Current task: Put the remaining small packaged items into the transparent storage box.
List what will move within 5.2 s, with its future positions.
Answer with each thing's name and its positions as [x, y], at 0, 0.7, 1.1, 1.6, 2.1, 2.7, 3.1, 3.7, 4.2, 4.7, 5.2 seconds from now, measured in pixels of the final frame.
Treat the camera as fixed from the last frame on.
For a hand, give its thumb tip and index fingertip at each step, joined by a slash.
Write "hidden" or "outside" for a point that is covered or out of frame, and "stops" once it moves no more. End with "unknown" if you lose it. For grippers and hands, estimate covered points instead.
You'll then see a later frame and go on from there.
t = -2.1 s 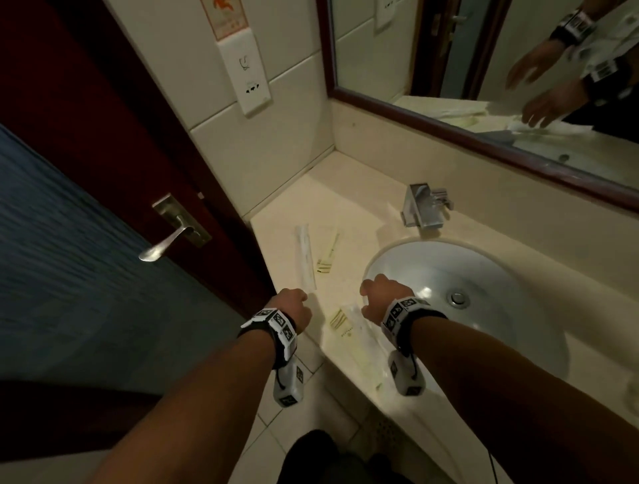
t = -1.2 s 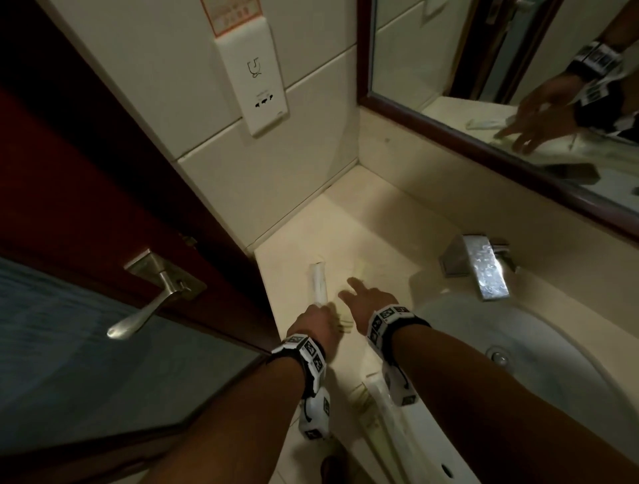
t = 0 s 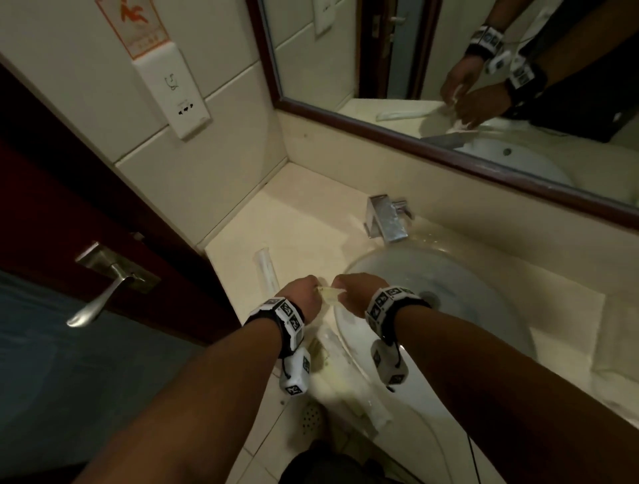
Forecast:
small yellow striped packet: [330, 293] [435, 358] [523, 401] outside outside outside outside stops
small yellow striped packet: [327, 367] [327, 367] [327, 367] [327, 367] [327, 367] [327, 367] [327, 367] [327, 367] [327, 367] [327, 367] [338, 385]
left hand: [316, 290]/[316, 288] [414, 337]/[415, 338] [492, 367]/[495, 368] [617, 462]/[617, 449] outside outside outside [456, 404]/[450, 380] [338, 376]/[335, 364] [327, 379]/[332, 369] [321, 385]/[334, 362]
right hand: [342, 292]/[334, 289] [452, 369]/[457, 366] [537, 426]/[543, 391] outside outside outside outside [535, 429]/[512, 398] [410, 396]/[397, 373] [378, 388]/[362, 368] [365, 406]/[352, 378]

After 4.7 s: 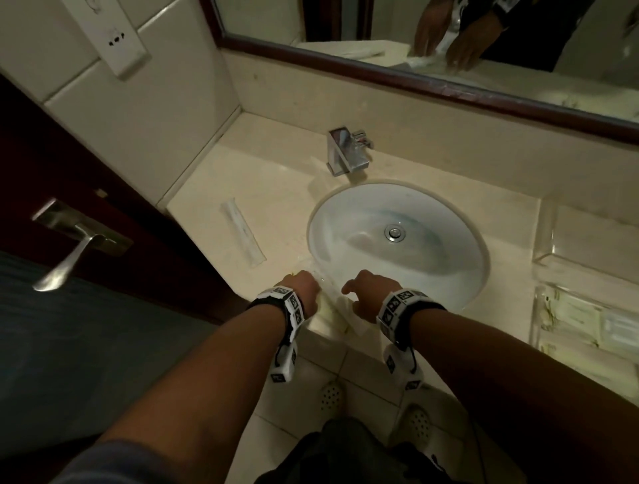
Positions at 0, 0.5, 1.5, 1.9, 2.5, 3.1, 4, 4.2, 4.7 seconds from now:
small yellow striped packet: [321, 310] [320, 309] [316, 313] [317, 310] [317, 303] [395, 285] [547, 311] [582, 321] [629, 362]
left hand: [310, 303]/[312, 295] [304, 310]/[314, 290] [300, 304]/[309, 286] [297, 301]/[307, 284] [298, 291]/[299, 282] [371, 275]/[364, 266] [494, 286]/[481, 284] [524, 293]/[510, 289] [555, 324]/[556, 320]
right hand: [356, 300]/[340, 288] [346, 317]/[332, 298] [342, 319]/[329, 301] [340, 323]/[328, 299] [333, 292]/[335, 300] [407, 282]/[399, 282] [558, 312]/[544, 302] [588, 324]/[574, 315] outside/[626, 358]

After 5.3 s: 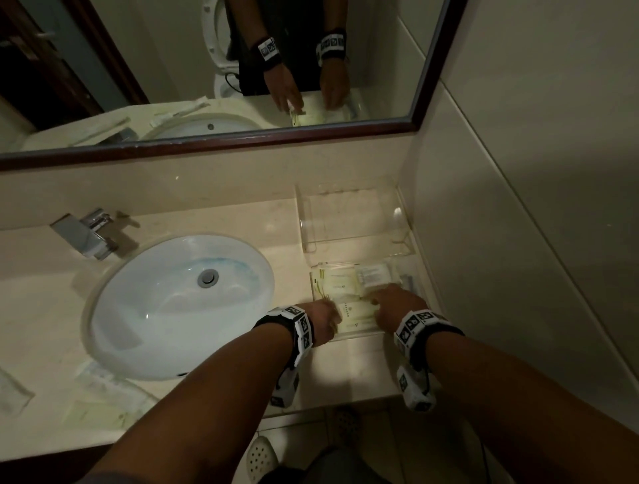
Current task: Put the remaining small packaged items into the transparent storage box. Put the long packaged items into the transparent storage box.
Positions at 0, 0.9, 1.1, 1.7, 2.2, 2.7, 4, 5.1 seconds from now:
small yellow striped packet: [356, 314] [343, 320] stops
small yellow striped packet: [98, 415] [98, 415] [98, 415] [98, 415] [98, 415] [98, 415] [103, 425] [77, 415]
left hand: [331, 323]/[337, 316] [327, 325]/[321, 303] [309, 319]/[304, 297] [222, 332]/[222, 312] [154, 362]/[154, 342] [100, 400]/[102, 380] [98, 434]/[105, 404] [74, 422]/[71, 404]
right hand: [382, 308]/[374, 301] [358, 313]/[355, 297] [343, 309]/[340, 294] [265, 315]/[264, 301] [208, 333]/[204, 320] [164, 362]/[162, 350] [134, 427]/[117, 404] [109, 401]/[111, 400]

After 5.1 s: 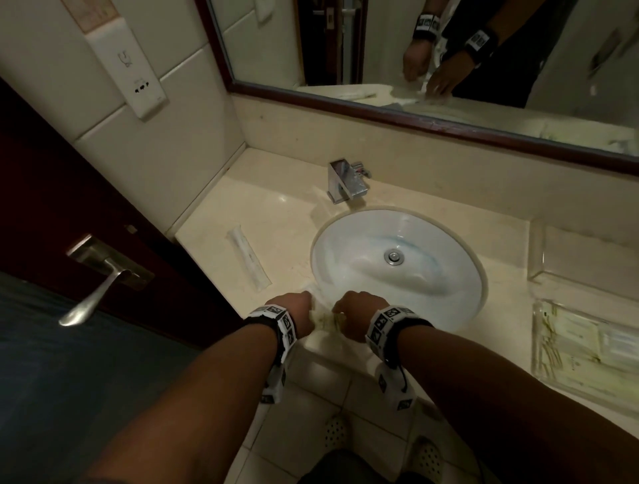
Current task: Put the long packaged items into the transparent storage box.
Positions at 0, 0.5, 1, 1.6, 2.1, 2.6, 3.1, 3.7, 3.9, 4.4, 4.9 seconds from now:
small yellow striped packet: [326, 318] [387, 307] [458, 299] [535, 315] [607, 355] [609, 380] [595, 375] [582, 371] stops
left hand: [311, 321]/[307, 305] [365, 304]/[357, 293] [430, 294]/[425, 286] [496, 304]/[485, 306] [559, 337]/[556, 335] [567, 363]/[557, 361] [563, 369]/[552, 368] [549, 373]/[535, 363] [555, 350]/[546, 339] [433, 308]/[428, 304] [321, 290]/[322, 286]
right hand: [345, 321]/[339, 320] [400, 308]/[396, 308] [471, 300]/[462, 301] [546, 315]/[537, 313] outside/[620, 353] outside/[628, 395] [623, 400]/[602, 384] [605, 389]/[601, 380] [607, 361]/[597, 361] [493, 307]/[486, 306] [377, 297]/[374, 294]

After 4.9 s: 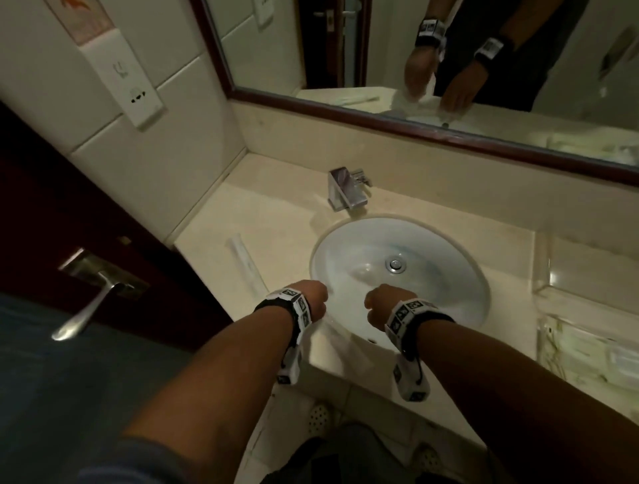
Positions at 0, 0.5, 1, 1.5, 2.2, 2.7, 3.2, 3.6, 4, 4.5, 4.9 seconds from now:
long white translucent packet: [337, 339] [337, 339] [320, 316] [350, 303] [472, 315] [546, 352] [595, 381] [598, 384] [618, 391] stops
left hand: [319, 303]/[320, 298] [306, 300]/[311, 286] [306, 310]/[310, 293] [335, 300]/[328, 298] [453, 309]/[456, 299] [520, 335]/[512, 335] [564, 362]/[554, 355] [570, 363]/[569, 355] [600, 397]/[590, 386] [590, 407]/[578, 379] [587, 391]/[569, 369]
right hand: [376, 311]/[373, 307] [336, 325]/[339, 313] [336, 327]/[340, 315] [373, 301]/[370, 295] [500, 320]/[486, 309] [580, 364]/[567, 355] outside/[629, 388] outside/[626, 381] outside/[629, 382] [634, 422]/[631, 394] [636, 408]/[627, 381]

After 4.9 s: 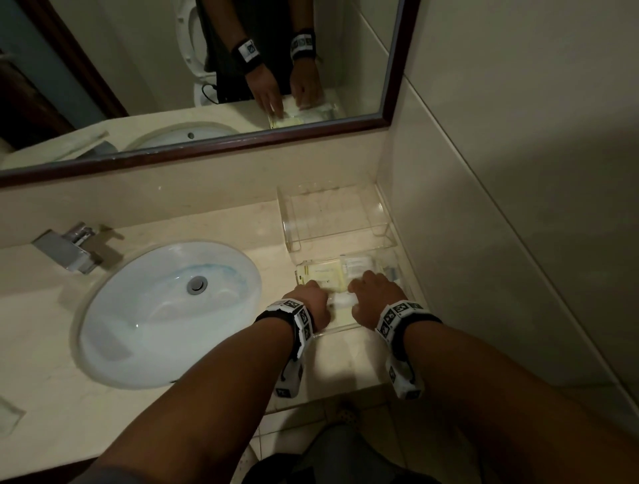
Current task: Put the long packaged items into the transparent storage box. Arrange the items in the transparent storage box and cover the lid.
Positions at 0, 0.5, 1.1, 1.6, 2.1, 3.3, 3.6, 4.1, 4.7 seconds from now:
long white translucent packet: [9, 417] [9, 417] [9, 417] [9, 417] [9, 417] outside [5, 385] [17, 393] [56, 369]
left hand: [327, 313]/[319, 301] [260, 303]/[260, 284] [82, 359]/[86, 346] outside outside outside outside [1, 417]/[9, 408] [1, 397]/[8, 371]
right hand: [356, 304]/[351, 287] [289, 298]/[284, 274] [129, 336]/[122, 315] [33, 385]/[25, 363] [0, 417]/outside outside outside/[2, 403] [21, 403]/[27, 391] [41, 369]/[33, 367]

